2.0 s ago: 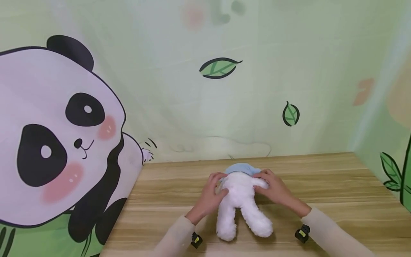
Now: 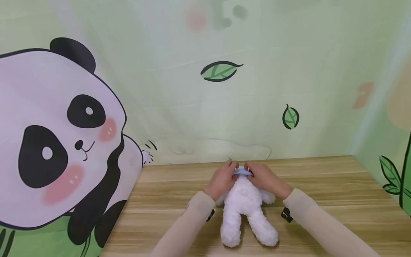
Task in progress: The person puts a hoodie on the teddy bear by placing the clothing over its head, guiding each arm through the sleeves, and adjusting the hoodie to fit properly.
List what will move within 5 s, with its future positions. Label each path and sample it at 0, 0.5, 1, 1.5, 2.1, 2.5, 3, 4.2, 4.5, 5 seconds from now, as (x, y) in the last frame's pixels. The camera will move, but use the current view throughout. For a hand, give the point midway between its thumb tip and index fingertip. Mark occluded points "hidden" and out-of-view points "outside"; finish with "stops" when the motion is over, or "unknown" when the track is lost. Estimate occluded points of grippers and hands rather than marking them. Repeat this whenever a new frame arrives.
light blue toy hoodie: (241, 171) (242, 171) (242, 175) (240, 177) stops
left hand: (234, 169) (233, 170) (235, 177) (233, 191) (232, 191) (231, 192) (234, 194) (234, 191) (234, 198) (233, 190)
right hand: (241, 170) (241, 171) (242, 176) (244, 191) (247, 189) (246, 193) (242, 194) (244, 190) (245, 197) (246, 192)

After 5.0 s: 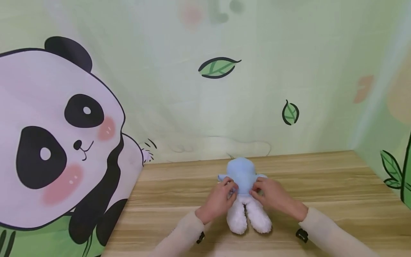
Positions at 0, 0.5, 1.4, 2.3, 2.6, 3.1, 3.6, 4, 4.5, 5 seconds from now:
light blue toy hoodie: (242, 176) (243, 177) (242, 178) (242, 180) (242, 181) (242, 182) (242, 183) (242, 184) stops
left hand: (233, 187) (230, 169) (233, 165) (233, 168) (233, 169) (233, 168) (233, 171) stops
right hand: (246, 189) (246, 169) (239, 164) (239, 168) (238, 167) (238, 167) (239, 170) stops

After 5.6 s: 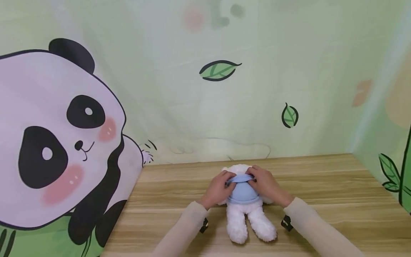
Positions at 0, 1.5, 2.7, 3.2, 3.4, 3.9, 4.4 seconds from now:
white teddy bear: (245, 200) (245, 201) (243, 197) (241, 196) (241, 195) stops
light blue toy hoodie: (242, 189) (243, 193) (241, 184) (241, 178) (243, 177) (251, 177) (242, 176)
left hand: (232, 176) (230, 202) (220, 182) (223, 183) (226, 183) (232, 178) (225, 184)
right hand: (241, 175) (251, 200) (246, 182) (245, 179) (246, 177) (248, 178) (253, 181)

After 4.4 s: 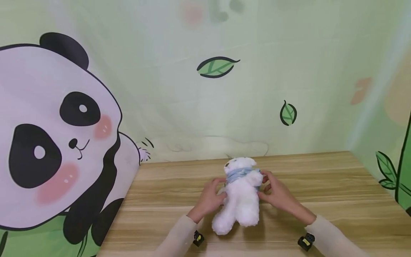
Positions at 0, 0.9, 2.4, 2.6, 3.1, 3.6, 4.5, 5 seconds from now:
light blue toy hoodie: (240, 174) (240, 178) (242, 178) (241, 177) (243, 179) (244, 181) (244, 185) (244, 188)
left hand: (223, 182) (230, 185) (231, 184) (231, 183) (234, 183) (234, 186) (233, 190) (233, 189)
right hand: (251, 179) (246, 181) (251, 176) (244, 178) (245, 181) (245, 183) (245, 187) (244, 189)

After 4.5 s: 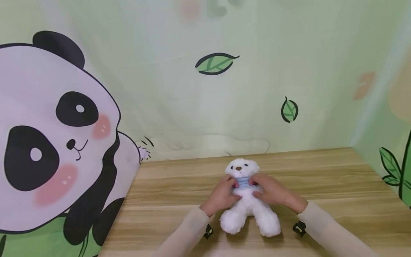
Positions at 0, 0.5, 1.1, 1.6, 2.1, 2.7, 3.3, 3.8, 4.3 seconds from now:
left hand: (234, 188) (234, 187) (238, 185) (242, 185) (243, 185) (241, 187) (241, 186) (238, 184) (240, 183)
right hand: (246, 186) (245, 188) (249, 188) (250, 183) (250, 184) (248, 181) (248, 182) (246, 180) (249, 178)

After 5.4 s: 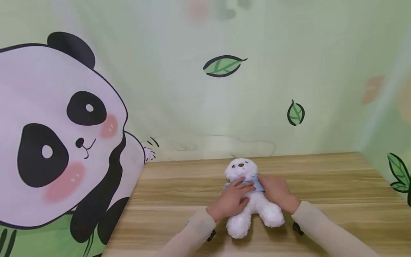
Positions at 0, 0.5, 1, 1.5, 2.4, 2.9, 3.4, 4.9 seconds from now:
left hand: (246, 188) (248, 189) (248, 188) (234, 181) (229, 187) stops
right hand: (256, 182) (256, 180) (258, 188) (250, 185) (247, 183) (247, 184) (246, 185) (241, 191)

